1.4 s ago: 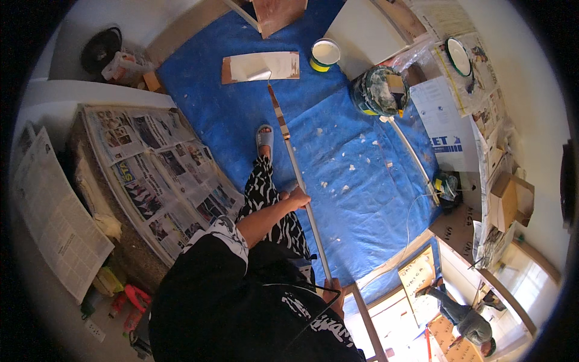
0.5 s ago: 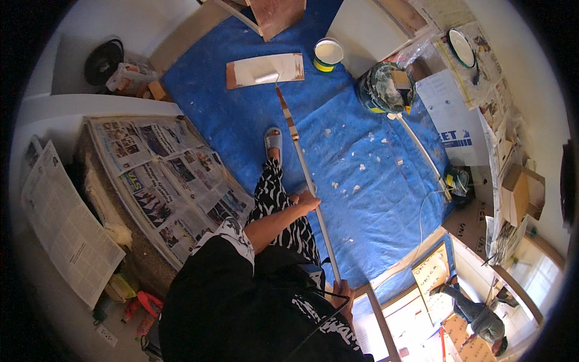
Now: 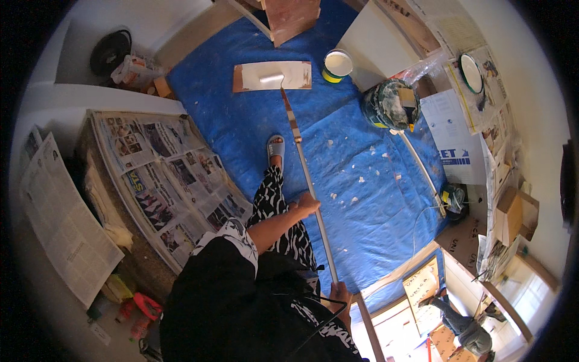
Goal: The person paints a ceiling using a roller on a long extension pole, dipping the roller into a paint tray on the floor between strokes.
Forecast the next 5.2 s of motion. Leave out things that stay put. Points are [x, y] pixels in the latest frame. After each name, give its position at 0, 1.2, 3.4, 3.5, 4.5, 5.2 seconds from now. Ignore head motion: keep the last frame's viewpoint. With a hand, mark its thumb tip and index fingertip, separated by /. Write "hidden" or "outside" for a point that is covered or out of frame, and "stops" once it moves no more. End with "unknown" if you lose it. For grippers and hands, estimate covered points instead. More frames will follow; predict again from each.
paint roller on long metal extension pole: [310, 185] [305, 177] [303, 173] [303, 174] [319, 56] hidden
left hand: [318, 200]/[315, 201] [313, 191]/[310, 189] [310, 183]/[308, 182] [309, 185]/[308, 185] [361, 123]/[356, 112] unknown
right hand: [333, 284]/[336, 289] [332, 274]/[337, 277] [322, 268]/[326, 271] [322, 270]/[325, 273] [366, 225]/[369, 215] [446, 158]/[444, 156]

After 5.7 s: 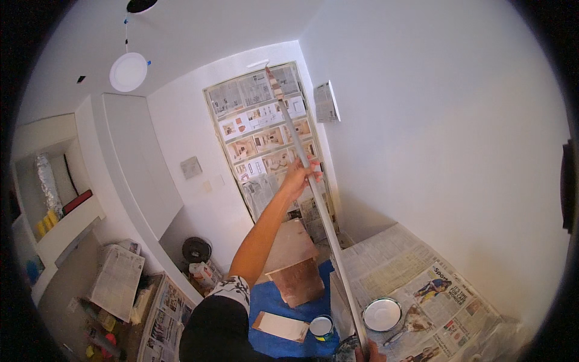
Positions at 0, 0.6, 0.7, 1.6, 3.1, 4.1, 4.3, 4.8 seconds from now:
paint roller on long metal extension pole: [314, 186] [346, 185] [345, 181] [324, 142] [322, 115] [357, 128] [348, 123] [316, 117]
left hand: [313, 166]/[312, 160] [346, 177]/[341, 164] [345, 176]/[341, 164] [323, 132]/[322, 123] [317, 99]/[315, 93] [354, 112]/[349, 97] [344, 108]/[342, 97] [313, 103]/[310, 97]
right hand: [356, 352]/[365, 340] [377, 299]/[385, 287] [379, 296]/[385, 283] [353, 218]/[359, 209] [344, 168]/[351, 163] [403, 265]/[411, 241] [388, 237]/[392, 215] [335, 171]/[338, 160]

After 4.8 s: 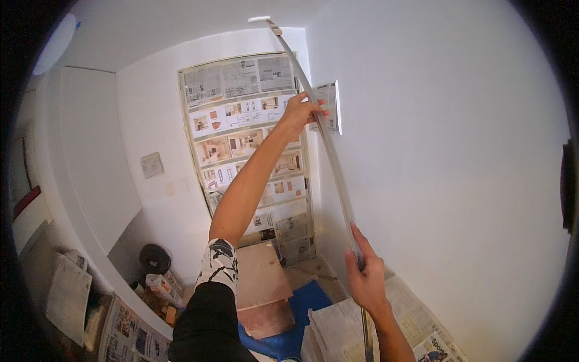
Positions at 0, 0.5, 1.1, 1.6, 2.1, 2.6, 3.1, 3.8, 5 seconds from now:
paint roller on long metal extension pole: [326, 136] [312, 137] [293, 139] [293, 131] [336, 171] [407, 277] [293, 158] [287, 128] [398, 250]
left hand: [321, 108]/[316, 98] [309, 115]/[305, 106] [292, 120]/[291, 111] [292, 107]/[292, 98] [338, 133]/[333, 111] [424, 232]/[411, 164] [294, 122]/[296, 107] [286, 108]/[286, 101] [416, 236]/[411, 180]
right hand: [348, 250]/[355, 227] [334, 221]/[338, 203] [312, 227]/[316, 206] [312, 228]/[319, 205] [365, 358]/[373, 335] outside [316, 323]/[325, 293] [301, 208]/[306, 191] outside

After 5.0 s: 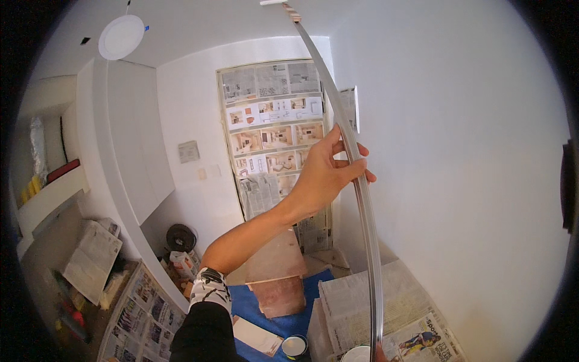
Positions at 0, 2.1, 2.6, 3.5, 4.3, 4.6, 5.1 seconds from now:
paint roller on long metal extension pole: [357, 167] [279, 333] [240, 356] [219, 338] [257, 320] [280, 264] [320, 185]
right hand: outside/[376, 342] outside outside outside outside outside [345, 358]/[355, 341]

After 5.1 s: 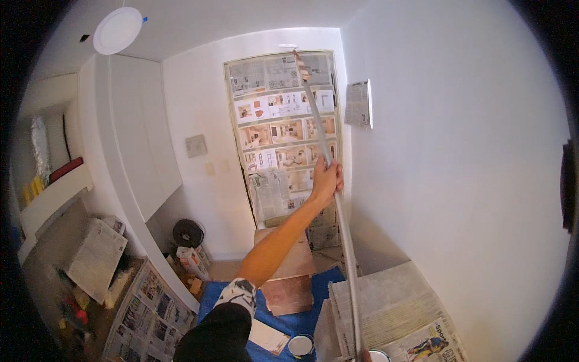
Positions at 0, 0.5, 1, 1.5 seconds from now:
paint roller on long metal extension pole: [337, 188] [354, 163] [354, 141] [363, 127]
left hand: [337, 162]/[336, 164] [354, 146]/[354, 138] [352, 122]/[352, 116] [360, 104]/[357, 99]
right hand: outside/[366, 351] [366, 268]/[374, 249] [369, 217]/[372, 203] [379, 194]/[381, 182]

